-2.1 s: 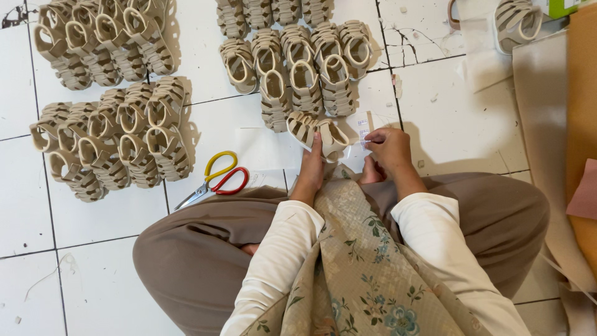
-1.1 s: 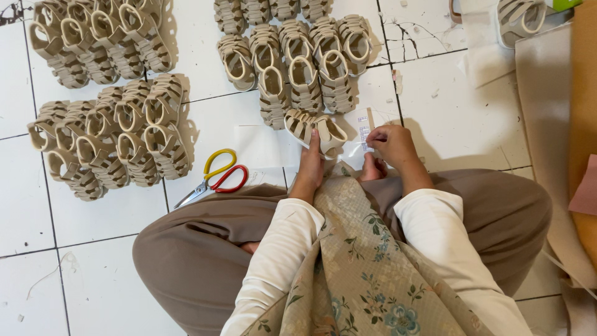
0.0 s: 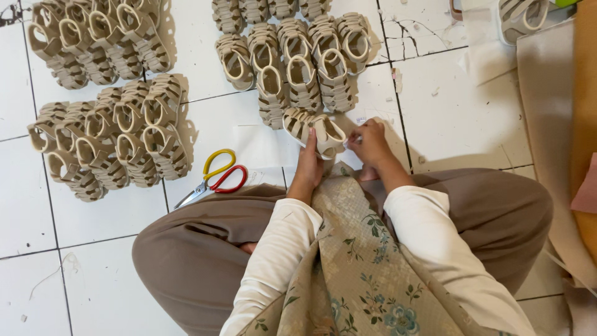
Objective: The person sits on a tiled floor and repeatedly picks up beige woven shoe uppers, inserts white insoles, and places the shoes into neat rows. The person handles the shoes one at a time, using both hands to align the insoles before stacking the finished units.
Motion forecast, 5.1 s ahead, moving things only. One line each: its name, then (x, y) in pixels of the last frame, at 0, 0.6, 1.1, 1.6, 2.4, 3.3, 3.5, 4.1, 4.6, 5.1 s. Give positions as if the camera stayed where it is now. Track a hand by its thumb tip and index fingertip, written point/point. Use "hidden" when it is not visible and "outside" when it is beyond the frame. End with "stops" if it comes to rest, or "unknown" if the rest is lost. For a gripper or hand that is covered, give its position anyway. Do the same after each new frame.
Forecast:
beige woven sandal: (313, 131) (314, 132) (326, 130) (326, 131) (325, 130) (315, 127) (235, 103) (235, 92) (239, 94) (239, 95)
left hand: (310, 131)/(318, 124) (308, 132)/(318, 126) (299, 129)/(335, 127) (300, 129)/(331, 126) (299, 129)/(333, 127) (289, 128)/(313, 116) (243, 119)/(216, 113) (256, 103)/(216, 111) (260, 117)/(218, 115) (262, 125)/(221, 111)
right hand: (349, 147)/(351, 141) (348, 148)/(354, 138) (356, 140)/(346, 133) (340, 143)/(332, 133) (336, 139)/(330, 128) (339, 138)/(326, 129) (369, 122)/(363, 106) (390, 103)/(387, 95) (493, 58)/(502, 40) (492, 38)/(505, 21)

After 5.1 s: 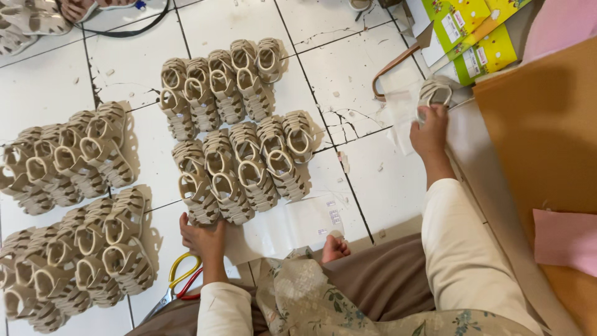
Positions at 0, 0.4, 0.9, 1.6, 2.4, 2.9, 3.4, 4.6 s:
beige woven sandal: (435, 96) (335, 144) (307, 195) (268, 247) (266, 244) (261, 251) (259, 253) (257, 256)
left hand: (225, 220)/(183, 215) (215, 222)/(175, 228) (259, 244)/(236, 229) (240, 238)/(262, 222) (242, 233)/(264, 218) (239, 235)/(273, 225) (241, 235)/(272, 225) (241, 233)/(270, 221)
right hand: (413, 120)/(419, 106) (374, 139)/(362, 132) (349, 194)/(331, 184) (338, 217)/(336, 209) (331, 214)/(334, 214) (330, 216)/(333, 209) (294, 255)/(283, 249) (287, 255)/(270, 245)

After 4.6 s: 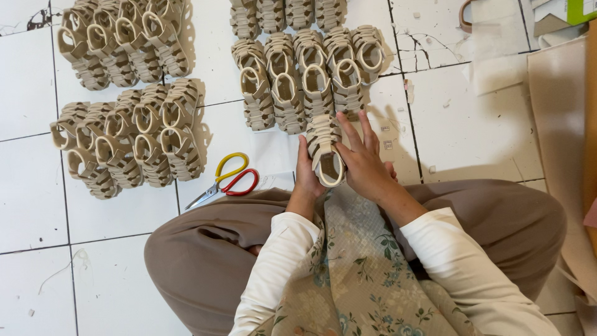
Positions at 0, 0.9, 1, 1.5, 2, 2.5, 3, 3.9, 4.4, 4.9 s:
beige woven sandal: (326, 150) (325, 150) (327, 150) (146, 132) (37, 182) (62, 163) stops
left hand: (299, 137)/(328, 132) (300, 135)/(329, 129) (302, 136)/(330, 130) (117, 147)/(131, 124) (39, 193)/(28, 213) (65, 177)/(59, 191) (193, 60)/(163, 32) outside outside outside
right hand: (347, 161)/(333, 148) (343, 165)/(321, 153) (343, 170)/(321, 155) (358, 142)/(349, 136) (350, 139)/(343, 134) (347, 145)/(342, 139) (400, 113)/(397, 106) (425, 55)/(423, 40) outside outside

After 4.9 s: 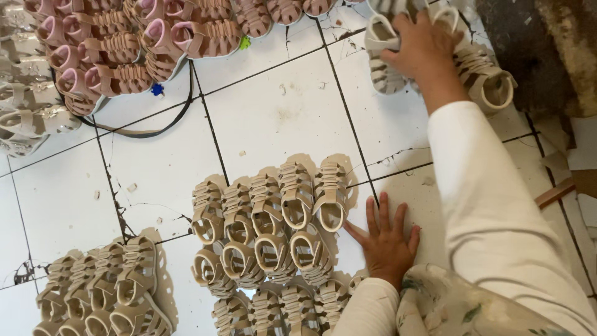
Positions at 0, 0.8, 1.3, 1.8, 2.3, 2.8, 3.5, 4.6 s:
beige woven sandal: (383, 54) (427, 99) outside outside outside outside outside outside
beige woven sandal: (396, 9) (471, 58) outside outside outside stops
beige woven sandal: (446, 28) (455, 138) (487, 232) (520, 329) outside stops
beige woven sandal: (485, 78) (509, 106) outside outside outside stops
left hand: (415, 227)/(401, 205) (418, 230)/(404, 204) (426, 259)/(413, 230) outside outside outside outside outside
right hand: (380, 54)/(394, 16) (436, 106)/(447, 75) outside outside outside outside outside outside

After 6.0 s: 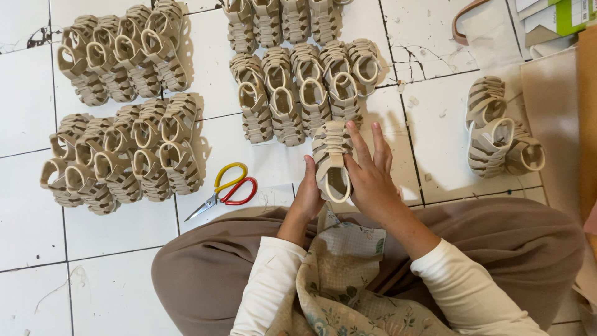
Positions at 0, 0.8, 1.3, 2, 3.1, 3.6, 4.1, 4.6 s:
beige woven sandal: (332, 161) (324, 156) (329, 156) (270, 126) (191, 24) stops
beige woven sandal: (486, 101) (486, 101) (486, 101) (486, 101) (486, 101) (486, 101) (485, 96) (440, 111)
left hand: (306, 156)/(336, 154) (297, 156)/(336, 161) (296, 154)/(333, 156) (216, 144)/(240, 136) (183, 107)/(185, 101) (286, 130)/(287, 121) (332, 165)/(333, 155) (360, 172)/(365, 166)
right hand: (350, 170)/(345, 156) (355, 172)/(330, 159) (343, 177)/(328, 165) (271, 175)/(259, 152) (185, 49)/(180, 28) (483, 110)/(492, 100) (471, 115)/(480, 117) (469, 118)/(466, 116)

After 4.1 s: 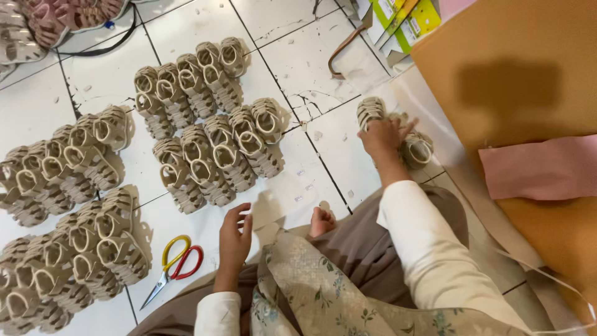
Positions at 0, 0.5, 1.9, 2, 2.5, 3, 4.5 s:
beige woven sandal: (372, 114) (341, 137) (280, 173) (285, 170) (277, 195) (262, 208) (264, 209)
left hand: (250, 214)/(249, 205) (283, 210)/(288, 204) (294, 210)/(293, 200) (292, 211)/(292, 201) (242, 209)/(257, 192) (235, 211)/(252, 197) (235, 210)/(259, 192)
right hand: (360, 134)/(368, 133) (355, 138)/(354, 137) (309, 160)/(301, 160) (314, 161)/(304, 156) (304, 171)/(300, 176) (314, 199)/(301, 197) (306, 201)/(301, 193)

